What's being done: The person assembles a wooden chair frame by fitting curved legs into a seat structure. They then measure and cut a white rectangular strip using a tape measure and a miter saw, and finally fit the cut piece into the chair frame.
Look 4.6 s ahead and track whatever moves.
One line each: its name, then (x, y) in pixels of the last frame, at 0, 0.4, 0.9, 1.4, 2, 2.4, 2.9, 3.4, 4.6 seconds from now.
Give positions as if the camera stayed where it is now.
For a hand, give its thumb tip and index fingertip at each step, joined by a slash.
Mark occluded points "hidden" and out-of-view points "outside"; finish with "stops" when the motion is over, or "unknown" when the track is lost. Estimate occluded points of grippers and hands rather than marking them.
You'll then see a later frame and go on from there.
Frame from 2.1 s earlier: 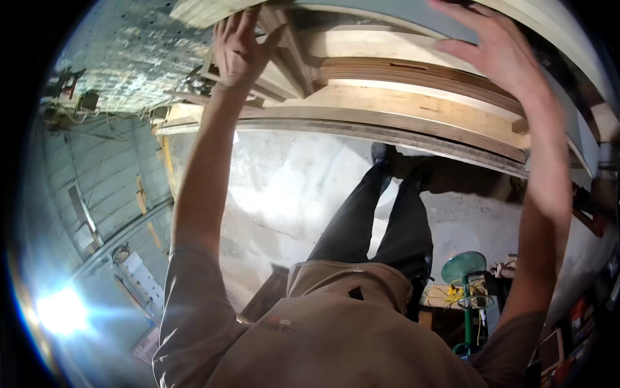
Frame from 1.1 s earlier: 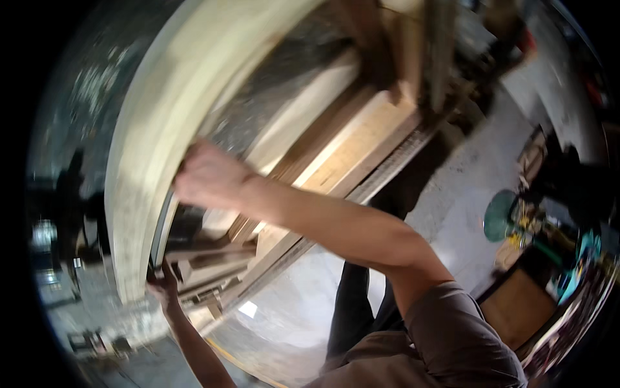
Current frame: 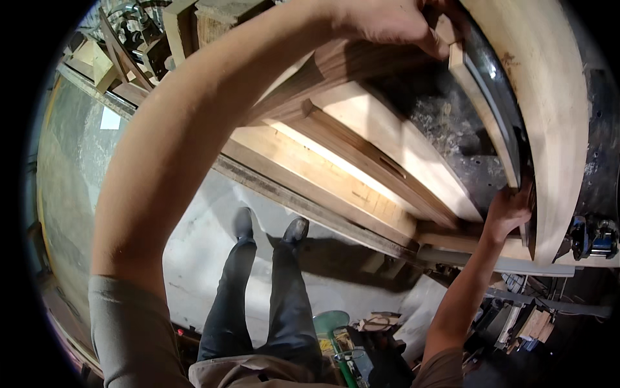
long thin grey-faced wooden strip: (496, 102) (510, 148) (486, 130) (497, 132) (513, 136) (506, 138) (520, 189) (520, 189) hidden
left hand: (436, 49)/(455, 43) (429, 52)/(427, 32) outside (263, 76)/(257, 29) (182, 333)/(182, 329) (207, 319)/(203, 313) (213, 351)/(212, 349) (107, 292)/(107, 288) unknown
right hand: (517, 187)/(527, 168) (504, 176)/(510, 167) (505, 153)/(511, 139) (497, 169)/(506, 162) (506, 142)/(518, 131) (504, 138)/(516, 125) (370, 261)/(373, 251) (171, 245)/(174, 234) (67, 102)/(71, 101)

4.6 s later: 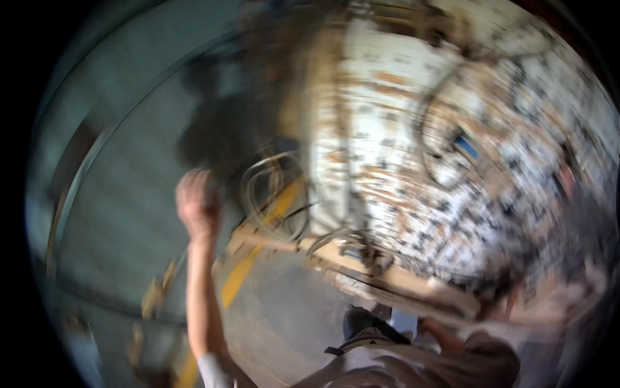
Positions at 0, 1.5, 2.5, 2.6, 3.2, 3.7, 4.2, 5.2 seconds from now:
left hand: (209, 193)/(202, 177) (251, 30)/(251, 22) (254, 46)/(253, 38) (250, 46)/(253, 39) (245, 31)/(249, 32) (247, 28)/(249, 27) (258, 55)/(256, 44) (260, 50)/(261, 42)
right hand: (415, 329)/(415, 329) (298, 323)/(301, 323) (300, 329)/(297, 329) (299, 329)/(299, 328) (293, 329)/(297, 327) (298, 330)/(300, 328) (294, 339)/(297, 336) (282, 344)/(288, 343)

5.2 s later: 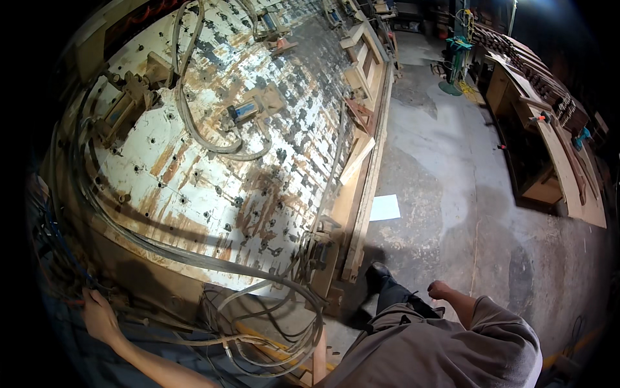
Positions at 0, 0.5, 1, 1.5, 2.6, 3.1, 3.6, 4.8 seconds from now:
left hand: (91, 290)/(83, 287) (104, 297)/(96, 295) (105, 296)/(99, 295) (88, 312)/(76, 317) (420, 15)/(420, 1) unknown
right hand: (431, 294)/(428, 291) (433, 292)/(430, 292) (439, 291)/(436, 290) (449, 288)/(445, 287) (498, 162)/(496, 164) (476, 118)/(475, 121) (447, 76)/(446, 79) (354, 41)/(353, 44)

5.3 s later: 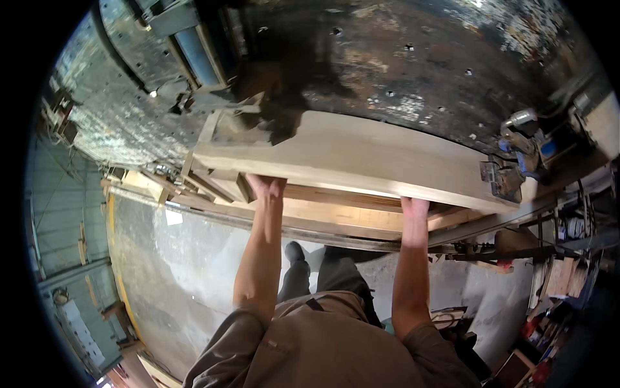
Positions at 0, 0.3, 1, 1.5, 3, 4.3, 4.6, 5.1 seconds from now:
long thin grey-faced wooden strip: hidden hidden (370, 188) (361, 202) (419, 181) (372, 157) stops
dark wooden chair frame with curved legs: (344, 199) (344, 199) (344, 199) (344, 199) (344, 199) (325, 199) (327, 209) (320, 212)
left hand: (251, 156)/(261, 146) (243, 166)/(251, 153) (221, 171)/(231, 156) (226, 184)/(235, 178) (278, 151)/(266, 138) (261, 175)/(233, 159) (255, 201)/(231, 187) (247, 212)/(227, 201)
right hand: (424, 172)/(419, 164) (431, 183)/(429, 177) (473, 219)/(472, 194) (472, 220)/(465, 200) (517, 209)/(519, 207) (380, 193)/(373, 202) (375, 210)/(372, 216) (372, 221)/(365, 206)

